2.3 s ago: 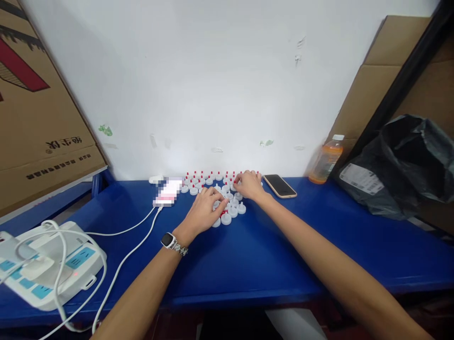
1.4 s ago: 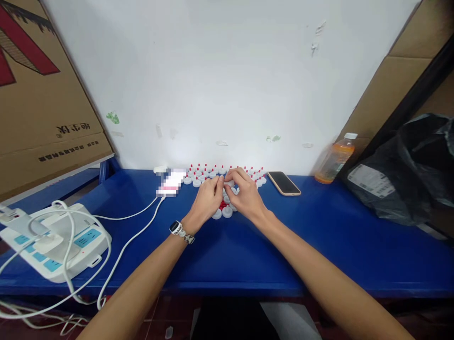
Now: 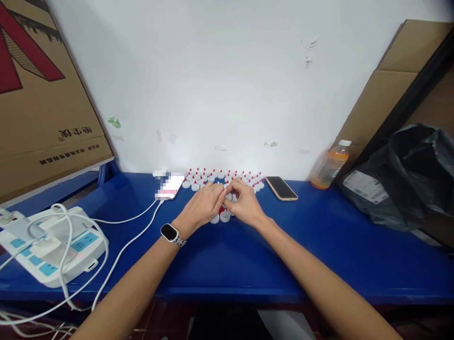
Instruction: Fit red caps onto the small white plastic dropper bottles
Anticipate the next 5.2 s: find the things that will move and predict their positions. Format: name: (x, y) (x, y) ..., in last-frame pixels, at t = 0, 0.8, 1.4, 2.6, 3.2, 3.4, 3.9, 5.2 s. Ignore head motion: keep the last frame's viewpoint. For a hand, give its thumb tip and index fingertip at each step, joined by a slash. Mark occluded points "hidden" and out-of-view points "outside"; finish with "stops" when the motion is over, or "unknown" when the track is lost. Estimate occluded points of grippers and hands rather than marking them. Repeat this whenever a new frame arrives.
white plastic dropper top: (229, 196) (236, 187) (236, 186) hidden hidden hidden hidden hidden
white plastic dropper top: hidden hidden hidden (227, 190) (236, 184) hidden hidden hidden
white plastic dropper top: hidden hidden hidden hidden hidden (221, 174) (220, 174) (224, 187)
left hand: (226, 192)/(222, 200) (225, 197)/(222, 201) (223, 197)/(222, 202) (223, 190)/(223, 196) (220, 201)/(226, 200) (213, 195)/(221, 199) (209, 195)/(217, 198) (220, 183)/(220, 192)
right hand: (226, 196)/(227, 196) (238, 186)/(238, 184) (235, 183)/(236, 186) (225, 194)/(221, 187) (234, 183)/(233, 181) (229, 176)/(227, 176) (220, 171)/(224, 170) (222, 189)/(214, 184)

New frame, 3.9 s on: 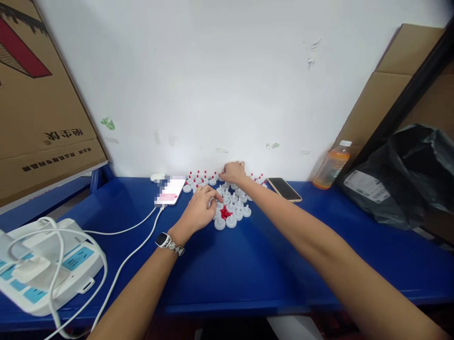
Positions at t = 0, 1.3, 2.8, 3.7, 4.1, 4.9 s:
white plastic dropper top: (221, 178) (230, 192) hidden hidden hidden hidden
white plastic dropper top: hidden hidden (204, 193) (232, 197) (233, 196) (244, 189)
left hand: (214, 200)/(222, 204) (226, 188)/(226, 197) (198, 192)/(199, 202) (226, 195)/(225, 202) (223, 186)/(225, 199) (230, 205)/(227, 211)
right hand: (222, 174)/(226, 173) (228, 194)/(219, 188) (203, 190)/(206, 188) (231, 200)/(228, 197) (231, 195)/(226, 198) (245, 189)/(245, 188)

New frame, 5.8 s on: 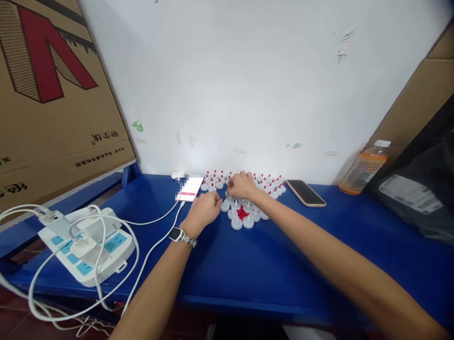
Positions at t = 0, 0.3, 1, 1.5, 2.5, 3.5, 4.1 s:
white plastic dropper top: hidden (213, 189) (246, 197) (253, 198) hidden hidden hidden
white plastic dropper top: hidden hidden hidden hidden hidden (229, 179) (248, 199)
left hand: (220, 201)/(220, 204) (220, 199)/(217, 206) (239, 194)/(238, 202) (250, 196)/(246, 206) (232, 197)/(233, 203) (228, 192)/(227, 198) (245, 196)/(242, 203)
right hand: (229, 191)/(229, 191) (211, 187)/(215, 187) (244, 199)/(241, 197) (252, 202)/(248, 198) (237, 175)/(235, 177) (231, 175)/(231, 175) (247, 202)/(244, 195)

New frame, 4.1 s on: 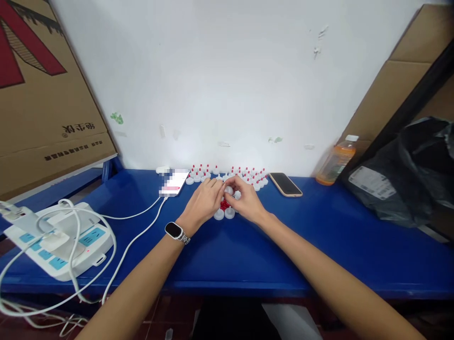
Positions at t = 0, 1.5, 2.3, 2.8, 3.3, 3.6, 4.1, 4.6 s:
white plastic dropper top: (228, 191) (246, 179) (232, 183) hidden hidden hidden hidden hidden
white plastic dropper top: hidden hidden hidden (217, 173) (224, 177) (228, 189) (227, 186) (236, 182)
left hand: (225, 188)/(224, 195) (228, 198)/(225, 202) (222, 195)/(221, 200) (217, 191)/(216, 196) (219, 183)/(217, 187) (223, 187)/(222, 193) (223, 179)/(223, 191) (227, 198)/(226, 198)
right hand: (227, 194)/(225, 188) (246, 179)/(245, 176) (231, 180)/(231, 181) (217, 169)/(219, 169) (224, 175)/(221, 173) (225, 193)/(222, 186) (230, 186)/(223, 186) (235, 184)/(235, 182)

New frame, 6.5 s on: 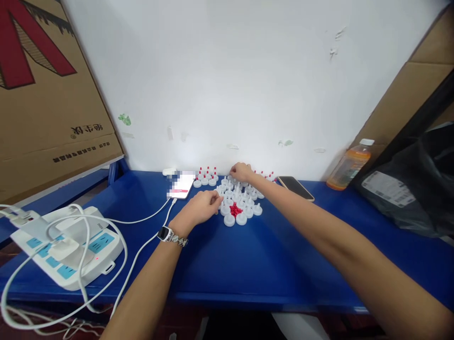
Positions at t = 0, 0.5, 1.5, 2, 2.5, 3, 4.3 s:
white plastic dropper top: hidden (213, 183) (245, 192) (244, 194) (257, 184) (234, 177) hidden
left hand: (224, 198)/(218, 208) (210, 196)/(208, 203) (238, 187)/(238, 197) (239, 189)/(235, 198) (235, 189)/(231, 199) (224, 192)/(222, 201) (230, 189)/(226, 191)
right hand: (232, 175)/(231, 176) (211, 180)/(214, 179) (243, 195)/(238, 189) (240, 195)/(238, 188) (257, 185)/(257, 182) (234, 174)/(232, 174) (231, 181)/(228, 180)

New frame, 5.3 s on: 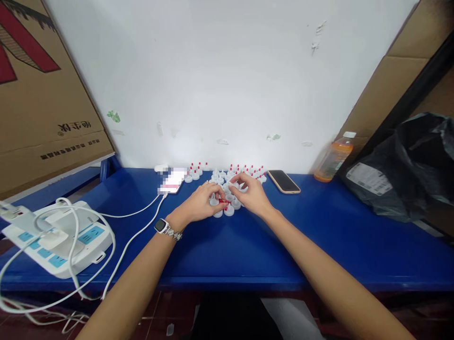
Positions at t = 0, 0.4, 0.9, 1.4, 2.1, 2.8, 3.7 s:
white plastic dropper top: (233, 186) (231, 187) (231, 186) (226, 178) (208, 178) hidden hidden
white plastic dropper top: hidden hidden hidden hidden hidden (209, 166) (243, 179)
left hand: (228, 205)/(225, 202) (230, 200)/(229, 205) (230, 201)/(229, 203) (206, 186)/(208, 187) (199, 192)/(202, 183) (202, 182)/(204, 183) (225, 192)/(221, 199)
right hand: (232, 187)/(230, 184) (231, 189)/(229, 186) (231, 188)/(230, 186) (223, 179)/(223, 178) (205, 177)/(207, 178) (207, 163)/(204, 162) (243, 179)/(242, 177)

